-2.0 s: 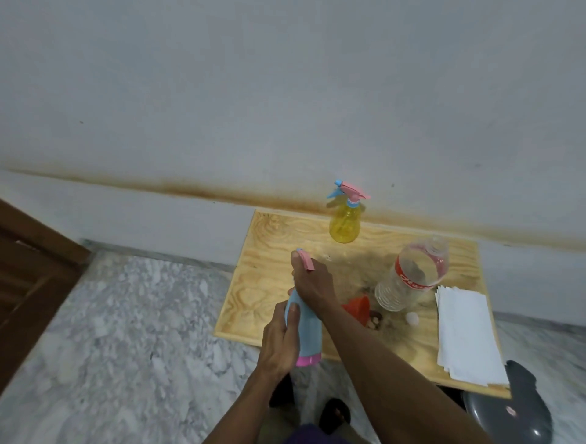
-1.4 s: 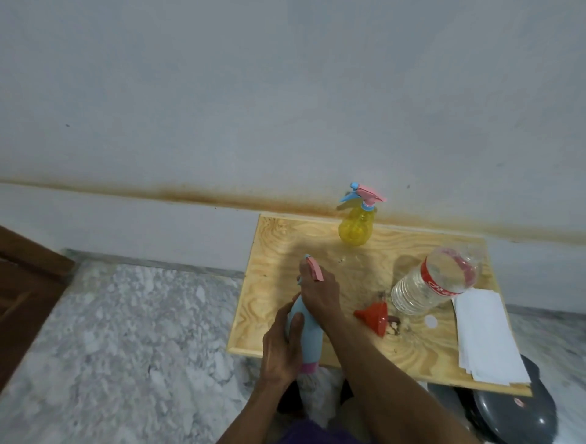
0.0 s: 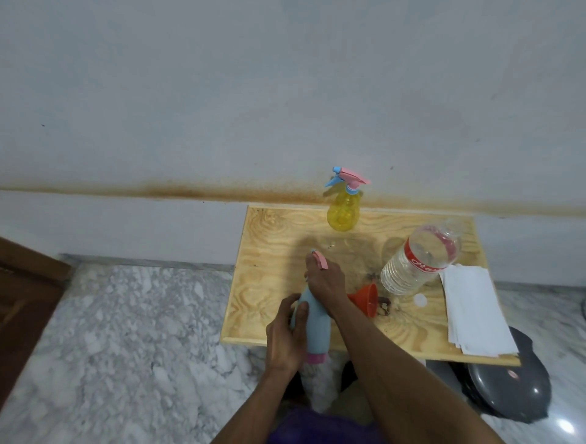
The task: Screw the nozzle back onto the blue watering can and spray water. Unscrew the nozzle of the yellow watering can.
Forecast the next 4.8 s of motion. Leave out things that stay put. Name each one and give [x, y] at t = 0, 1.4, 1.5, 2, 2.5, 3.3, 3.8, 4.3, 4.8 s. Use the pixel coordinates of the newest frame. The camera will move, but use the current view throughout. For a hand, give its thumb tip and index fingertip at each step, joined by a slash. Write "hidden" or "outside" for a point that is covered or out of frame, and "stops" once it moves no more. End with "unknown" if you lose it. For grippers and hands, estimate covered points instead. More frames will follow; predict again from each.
blue spray bottle with pink trigger head: [315, 322] [335, 327] [331, 322] [292, 281] [283, 222] [279, 202] stops
yellow spray bottle body: [344, 211] [344, 211] [344, 211] [344, 211] [344, 211] [344, 211] [344, 211] [338, 214] [326, 260]
pink and blue spray nozzle with dip tube: [349, 178] [349, 178] [349, 178] [349, 178] [349, 178] [349, 178] [349, 178] [348, 178] [341, 189]
left hand: [304, 302]/[304, 297] [323, 307]/[324, 297] [325, 302]/[320, 291] [302, 280]/[286, 264] [290, 226]/[272, 210] [283, 213]/[270, 195] [331, 229]/[313, 215] [344, 217]/[336, 197] [343, 260]/[318, 234]
right hand: [312, 254]/[306, 273] [323, 259]/[320, 272] [321, 254]/[317, 265] [281, 248]/[291, 245] [275, 203]/[281, 195] [283, 198]/[291, 183] [343, 196]/[371, 184] [346, 195]/[354, 190] [338, 217]/[341, 214]

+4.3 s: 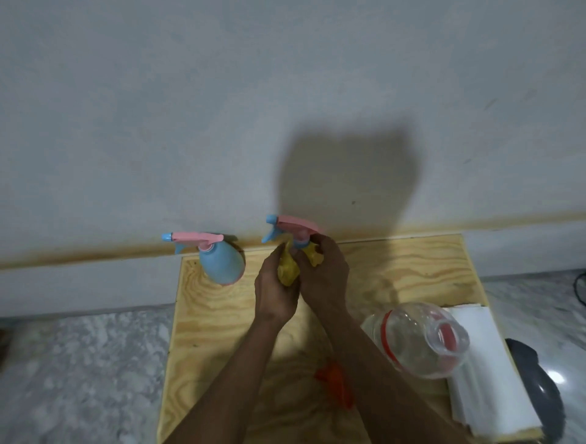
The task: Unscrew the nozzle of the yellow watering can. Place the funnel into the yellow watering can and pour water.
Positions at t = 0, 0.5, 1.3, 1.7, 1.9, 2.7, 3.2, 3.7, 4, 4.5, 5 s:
yellow spray bottle body: [294, 265] [268, 376] outside outside outside outside outside outside outside outside [203, 422]
pink and blue spray nozzle with dip tube: [295, 227] [259, 303] outside outside outside outside outside outside [472, 440] [275, 385] [269, 380]
left hand: [300, 274]/[287, 245] [285, 397]/[249, 343] outside outside outside outside outside outside outside outside/[159, 432] [205, 442]/[167, 404]
right hand: [295, 248]/[306, 238] [266, 338]/[275, 321] outside outside outside outside outside outside/[333, 416] [393, 397]/[396, 363] [274, 401]/[285, 370] [274, 394]/[275, 372]

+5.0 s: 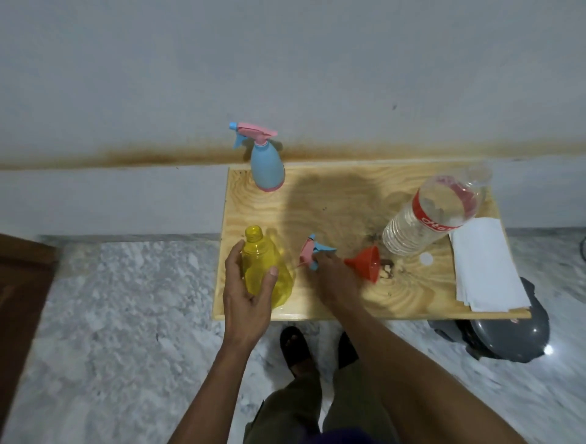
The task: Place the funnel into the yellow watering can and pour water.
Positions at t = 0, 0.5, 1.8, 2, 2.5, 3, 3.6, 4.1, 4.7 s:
yellow spray bottle body: [263, 267] [274, 265] [275, 269] [274, 271] [273, 279] [274, 279] [277, 278] [286, 280] [286, 280]
red plastic funnel: [366, 263] [366, 263] [283, 236] [274, 239] [271, 251] [270, 252] [264, 252] [270, 256] [266, 252]
clear water bottle with red label: [434, 211] [434, 211] [434, 211] [434, 211] [434, 211] [434, 211] [436, 213] [433, 209] [391, 189]
left hand: [272, 267]/[242, 241] [287, 270]/[259, 250] [291, 281]/[269, 257] [287, 281]/[268, 258] [290, 281]/[267, 260] [291, 280]/[266, 265] [304, 287]/[268, 262] [305, 282]/[240, 233] [294, 272]/[242, 235]
right hand: [312, 268]/[312, 256] [324, 272]/[321, 255] [296, 255]/[297, 250] [291, 266]/[286, 259] [292, 272]/[282, 263] [312, 268]/[296, 254] [397, 234]/[476, 199] [400, 223]/[450, 193] [371, 213]/[403, 147]

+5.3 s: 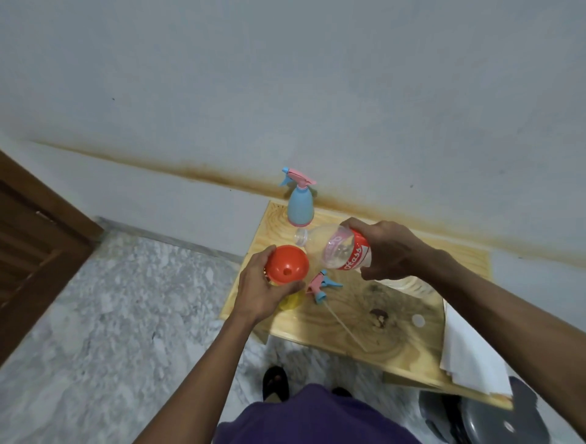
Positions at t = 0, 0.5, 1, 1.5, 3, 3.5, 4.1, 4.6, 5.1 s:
red plastic funnel: [287, 265] [287, 263] [287, 264] [286, 265] [285, 266] [285, 267] [283, 267] [282, 267] [346, 267]
clear water bottle with red label: [359, 252] [356, 255] [357, 255] [357, 258] [359, 259] [362, 268] [418, 263] [418, 270] [418, 270]
left hand: [304, 285]/[274, 245] [305, 282]/[275, 243] [304, 284]/[274, 244] [303, 286]/[275, 245] [304, 289]/[273, 247] [302, 289]/[274, 246] [303, 290]/[277, 247] [302, 290]/[276, 247] [367, 299]/[338, 239]
right hand: [359, 270]/[341, 224] [362, 273]/[338, 231] [369, 267]/[342, 229] [370, 268]/[341, 229] [373, 268]/[344, 229] [354, 287]/[353, 240] [399, 266]/[438, 246] [389, 275]/[438, 259] [390, 282]/[438, 256]

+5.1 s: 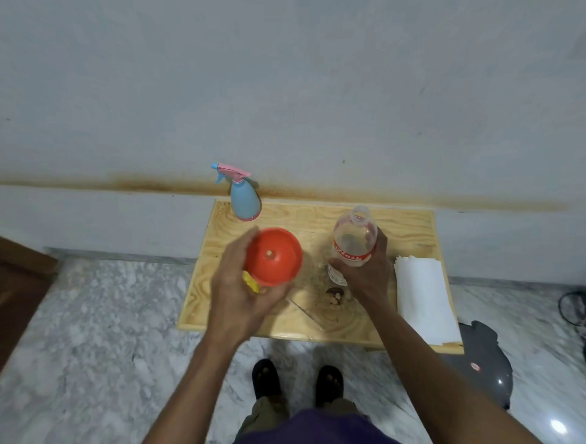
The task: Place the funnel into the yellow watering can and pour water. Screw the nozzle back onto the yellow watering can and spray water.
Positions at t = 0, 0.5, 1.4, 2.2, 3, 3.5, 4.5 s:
yellow spray bottle body: [251, 282] [251, 282] [251, 282] [236, 284] [265, 290] [284, 329] [265, 289]
pink and blue spray nozzle with dip tube: [273, 276] [273, 276] [273, 276] [277, 265] [324, 129] [310, 174] [293, 221]
red plastic funnel: [273, 256] [326, 290] [311, 293] stops
left hand: [293, 285]/[255, 231] [318, 301]/[325, 266] [253, 325]/[224, 313] [246, 291]/[230, 264] [278, 299]/[260, 266] [300, 337]/[283, 301] [282, 293]/[258, 254]
right hand: [327, 262]/[368, 227] [341, 266]/[372, 232] [297, 301]/[296, 293] [270, 273]/[280, 265] [320, 160]/[325, 150] [309, 211]/[316, 201] [267, 250]/[278, 233]

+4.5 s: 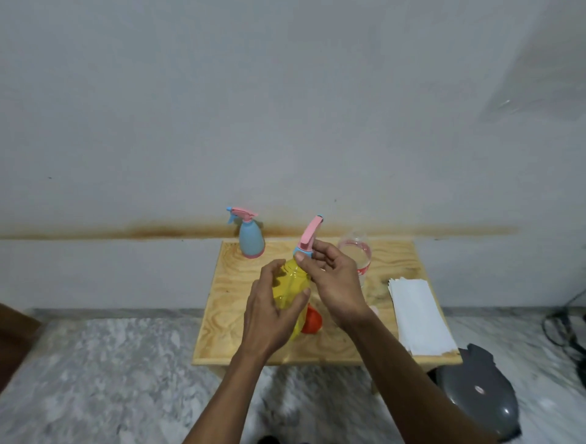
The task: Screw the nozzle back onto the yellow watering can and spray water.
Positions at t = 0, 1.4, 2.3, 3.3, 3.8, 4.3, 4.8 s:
yellow spray bottle body: [290, 294] [308, 277] [301, 283] [293, 302] [305, 331] [306, 349] [300, 365]
pink and blue spray nozzle with dip tube: [310, 234] [305, 209] [308, 212] [301, 238] [302, 266] [303, 279] [296, 291]
left hand: [307, 290]/[286, 261] [305, 256]/[293, 233] [304, 263]/[297, 244] [300, 298]/[292, 274] [312, 312]/[305, 300] [313, 326]/[306, 315] [305, 344]/[299, 333]
right hand: [295, 255]/[300, 243] [307, 226]/[303, 224] [301, 217]/[299, 216] [288, 232]/[289, 244] [294, 259]/[296, 272] [295, 274]/[296, 288] [289, 287]/[289, 304]

